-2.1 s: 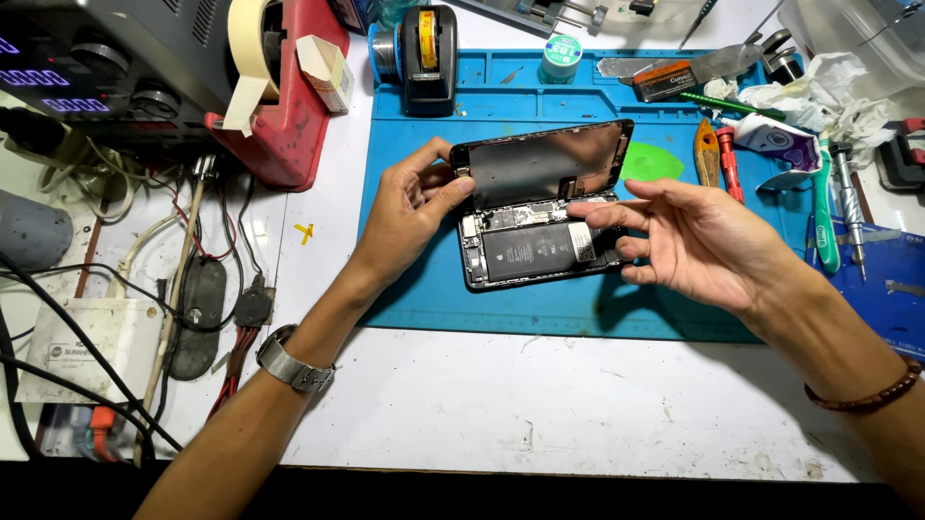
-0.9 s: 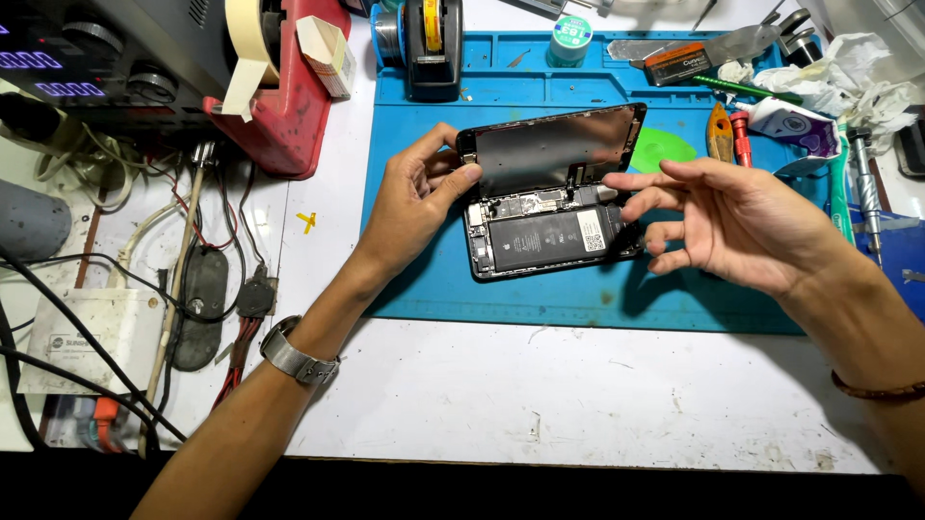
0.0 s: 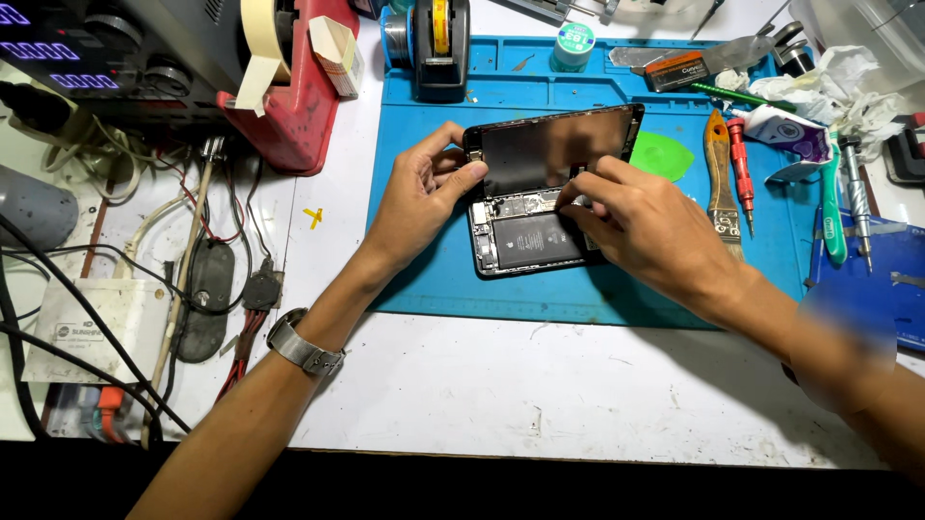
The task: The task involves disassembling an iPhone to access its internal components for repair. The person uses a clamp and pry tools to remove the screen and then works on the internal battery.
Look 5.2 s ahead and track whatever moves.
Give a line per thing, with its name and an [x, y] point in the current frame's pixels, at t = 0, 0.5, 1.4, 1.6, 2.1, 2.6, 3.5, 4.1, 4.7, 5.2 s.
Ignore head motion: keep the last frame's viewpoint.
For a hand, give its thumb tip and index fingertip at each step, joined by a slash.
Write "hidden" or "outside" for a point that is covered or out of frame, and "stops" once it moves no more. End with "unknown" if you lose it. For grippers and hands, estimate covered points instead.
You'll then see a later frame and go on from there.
iPhone screen assembly: [554, 150] [551, 150] [552, 148] [555, 145] [548, 140] [540, 139] [536, 140] stops
left hand: [488, 166]/[482, 163] [485, 166]/[479, 162] [486, 164]/[478, 161] [487, 163]/[481, 159] [484, 159]/[476, 159] [481, 159]/[470, 160] [476, 155]/[470, 159] stops
right hand: [569, 216]/[568, 202] [561, 209]/[567, 202] [627, 197]/[589, 190] [631, 191]/[588, 189] [633, 187]/[588, 183] [624, 194]/[581, 190] [625, 185]/[607, 168] [574, 197]/[586, 178] [586, 185]/[588, 175] [619, 193]/[586, 189]

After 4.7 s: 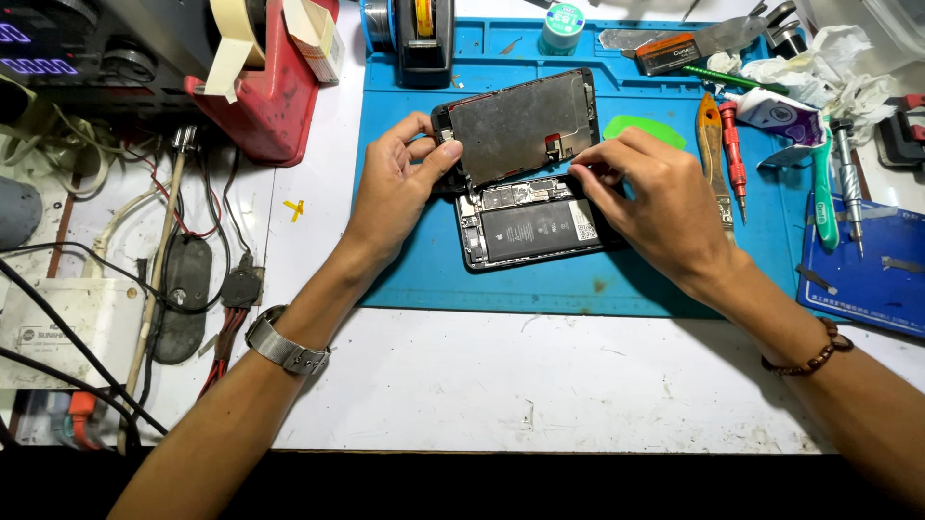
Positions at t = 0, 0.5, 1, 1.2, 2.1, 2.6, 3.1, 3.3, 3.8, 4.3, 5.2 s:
small black connector bracket: hidden hidden hidden hidden [560, 189] [565, 187] [614, 156] [613, 152] [610, 143] stops
right hand: [575, 176]/[577, 165] [608, 184]/[575, 180] [610, 179]/[568, 178] [603, 183]/[565, 180] [573, 196]/[570, 194] [575, 194]/[575, 196] [630, 174]/[624, 172] [636, 157]/[625, 161] [610, 147]/[615, 155] [580, 174]/[547, 174] [484, 207]/[493, 196]

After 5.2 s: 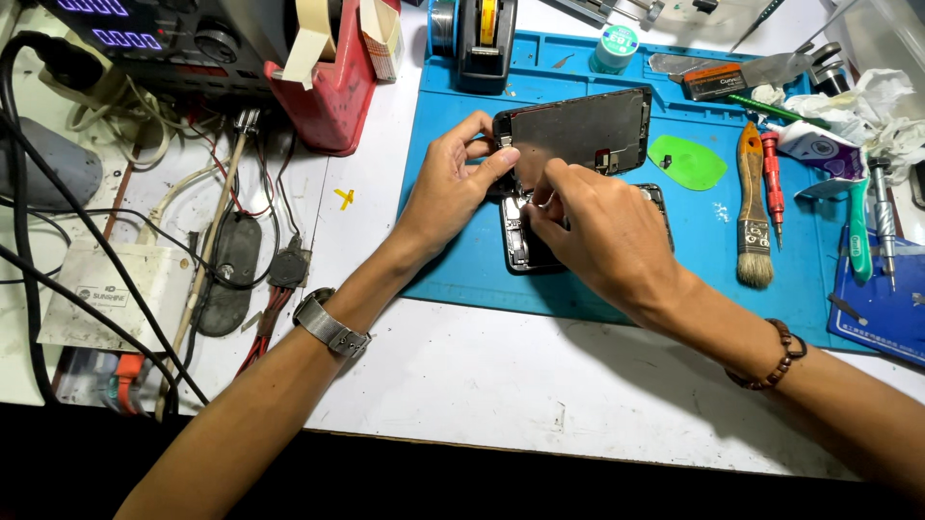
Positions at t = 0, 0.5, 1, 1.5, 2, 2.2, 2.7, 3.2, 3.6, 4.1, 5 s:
iPhone screen assembly: [572, 137] [570, 139] [570, 141] [571, 139] [571, 140] [570, 140] [569, 141] [571, 140] [562, 112] [527, 111] [534, 124]
left hand: [517, 149]/[510, 146] [516, 147]/[515, 143] [524, 156]/[521, 152] [522, 159]/[504, 164] [522, 159]/[500, 166] [522, 161]/[497, 168] [522, 158]/[501, 164] [524, 160]/[501, 167] [504, 142]/[490, 144] [483, 117]/[476, 127] [500, 140]/[489, 103]
right hand: [535, 212]/[547, 201] [582, 271]/[564, 258] [598, 277]/[580, 249] [567, 263]/[533, 214] [522, 264]/[528, 205] [524, 253]/[500, 224] [573, 246]/[532, 214] [584, 241]/[537, 214] [650, 206]/[613, 187] [735, 187]/[727, 170] [711, 228]/[707, 210]

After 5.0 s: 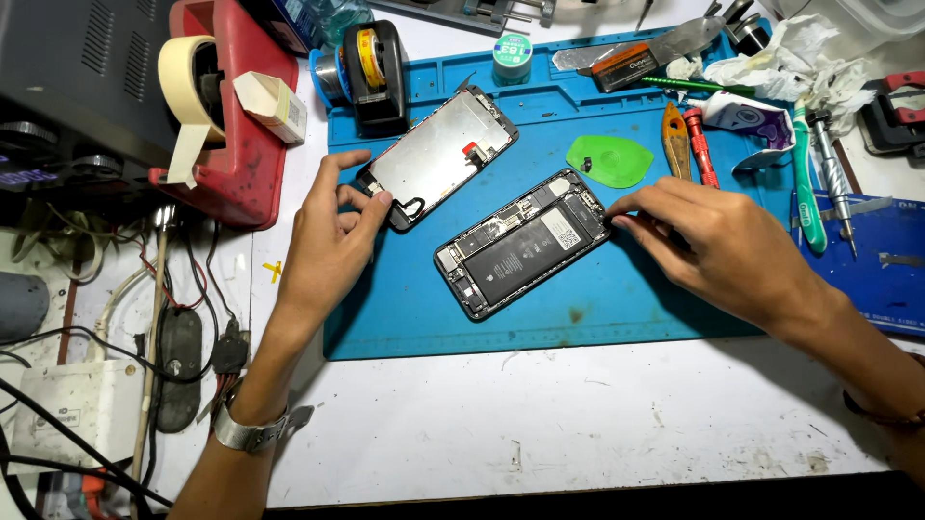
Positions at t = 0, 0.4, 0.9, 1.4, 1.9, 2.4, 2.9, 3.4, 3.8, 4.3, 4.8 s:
opened iPhone body with battery: [525, 244] [525, 244] [529, 235] [535, 237] [535, 242] [532, 240] [531, 242] [532, 239] [536, 240] [536, 239] [541, 235]
flat metal pry tool: [580, 58] [580, 58] [580, 58] [580, 58] [580, 58] [580, 58] [580, 58] [580, 82] [579, 106] [579, 141] [667, 219]
left hand: [386, 194]/[371, 156] [448, 228]/[416, 198] [497, 305]/[458, 229] [495, 297]/[465, 224] [505, 300]/[470, 225] [499, 305]/[456, 229] [495, 295]/[483, 210] stops
right hand: [621, 236]/[615, 218] [628, 216]/[613, 192] [610, 235]/[599, 193] [586, 245]/[574, 209] [564, 243]/[551, 214] [643, 192]/[640, 161] [814, 72]/[827, 43] [590, 67]/[548, 52] [604, 53]/[584, 36] [583, 139]/[589, 103] [620, 233]/[628, 220]

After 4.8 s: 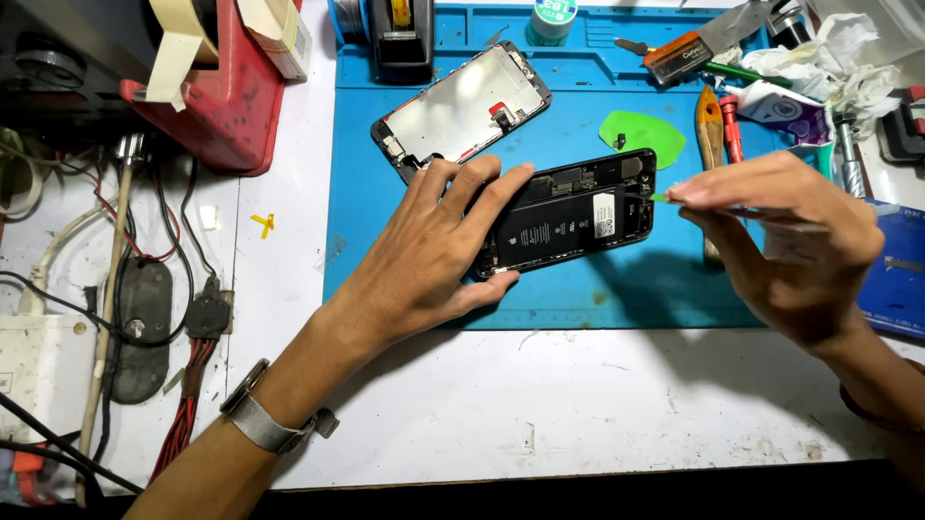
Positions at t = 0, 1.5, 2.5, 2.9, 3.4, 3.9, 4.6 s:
flat metal pry tool: [708, 205] [663, 256] [672, 247] [673, 248] [668, 253] [646, 304] [658, 286]
right hand: [671, 213]/[688, 200] [643, 266]/[644, 250] [660, 263]/[663, 248] [662, 267]/[664, 249] [653, 273]/[654, 255] [651, 315]/[632, 289] [652, 300]/[642, 279]

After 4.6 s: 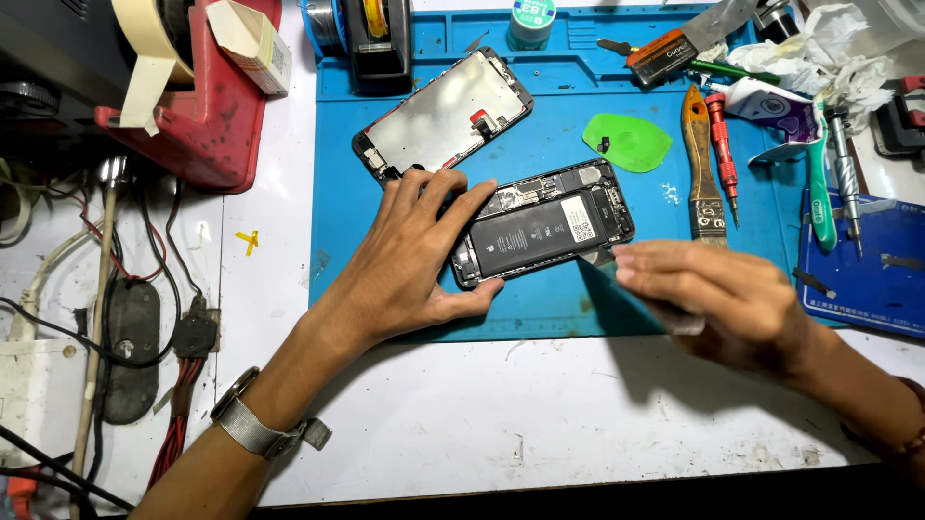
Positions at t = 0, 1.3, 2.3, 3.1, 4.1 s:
flat metal pry tool: [642, 290] [683, 213] [653, 205] stops
left hand: [501, 285]/[492, 184] [525, 297]/[583, 239] [411, 172]/[395, 174] [355, 218]/[412, 154] [405, 179]/[391, 107]
right hand: [636, 305]/[625, 284] [680, 213]/[694, 131] [682, 217]/[694, 240] [672, 220]/[673, 205] [625, 317]/[661, 313]

